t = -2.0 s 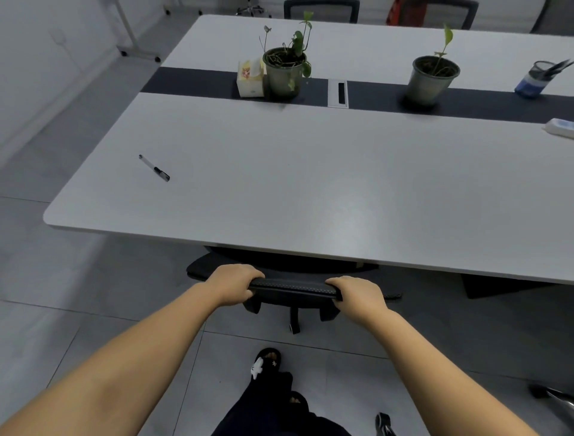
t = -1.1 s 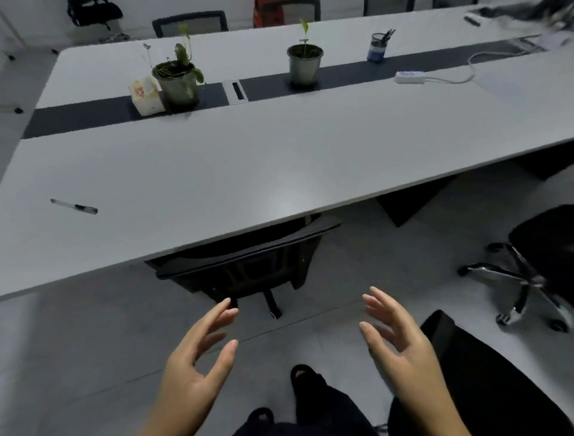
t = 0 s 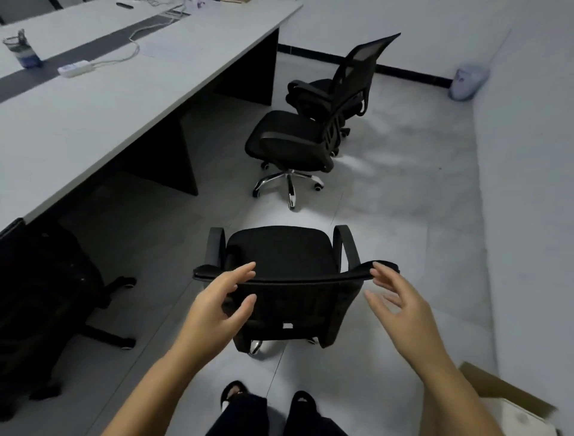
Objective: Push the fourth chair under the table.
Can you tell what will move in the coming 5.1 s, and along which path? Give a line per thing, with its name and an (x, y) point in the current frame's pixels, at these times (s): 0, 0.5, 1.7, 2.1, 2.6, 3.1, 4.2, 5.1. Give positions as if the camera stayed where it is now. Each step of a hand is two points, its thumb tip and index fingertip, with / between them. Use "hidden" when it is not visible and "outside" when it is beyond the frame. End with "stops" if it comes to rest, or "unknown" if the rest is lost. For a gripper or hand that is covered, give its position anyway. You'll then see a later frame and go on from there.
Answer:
black mesh office chair: (285, 283) (284, 288) (252, 223) (225, 210) (204, 179) (185, 160) (171, 136) (171, 136)
left hand: (254, 299)/(258, 265) (261, 287)/(269, 269) (234, 193)/(239, 193) (205, 179)/(209, 178) (195, 144)/(196, 146) (154, 134)/(158, 134) (153, 98)/(140, 92) (265, 76)/(261, 66)
right hand: (364, 293)/(369, 263) (337, 289)/(328, 270) (294, 170)/(287, 169) (255, 150)/(250, 153) (223, 116)/(216, 121) (188, 106)/(185, 113) (188, 84)/(175, 73) (311, 78)/(312, 62)

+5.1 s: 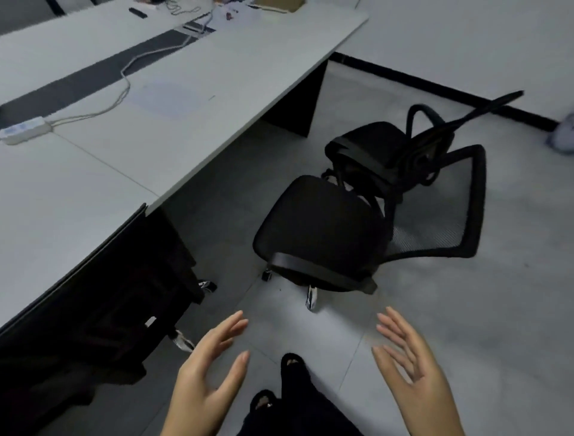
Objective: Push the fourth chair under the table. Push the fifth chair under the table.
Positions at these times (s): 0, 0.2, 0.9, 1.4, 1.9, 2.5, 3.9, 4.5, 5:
black mesh office chair: (345, 234) (345, 234) (345, 234) (345, 234) (345, 234) (340, 237) (264, 184) (252, 177) (255, 171)
left hand: (250, 361)/(250, 312) (301, 369)/(303, 321) outside (559, 189)/(548, 164) (510, 204)/(478, 201) (455, 240)/(448, 220) (277, 155)/(275, 146) (246, 137)/(246, 131) (261, 139)/(253, 133)
right hand: (372, 359)/(380, 312) (426, 392)/(440, 348) outside outside (498, 184)/(474, 174) (468, 188)/(455, 188) (313, 118)/(300, 124) (283, 106)/(270, 113) (293, 113)/(274, 108)

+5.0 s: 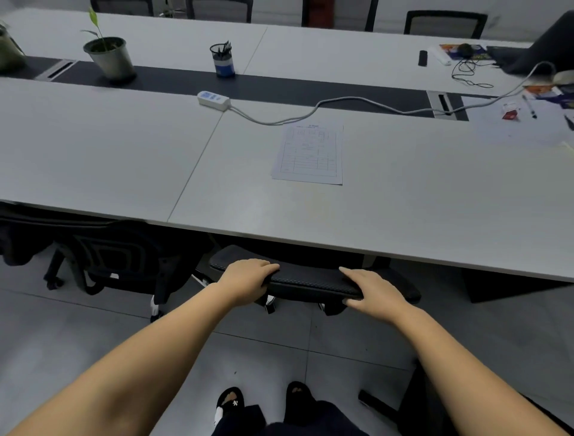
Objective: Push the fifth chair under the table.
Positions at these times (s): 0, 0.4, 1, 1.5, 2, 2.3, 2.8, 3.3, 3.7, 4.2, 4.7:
black mesh office chair: (430, 409) (430, 409) (430, 409) (430, 409) (430, 409) (430, 409) outside outside outside (509, 358) (488, 337)
left hand: (266, 281)/(277, 264) (265, 318)/(267, 271) (277, 417)/(305, 365) outside unknown
right hand: (344, 300)/(339, 267) (353, 319)/(361, 274) outside unknown

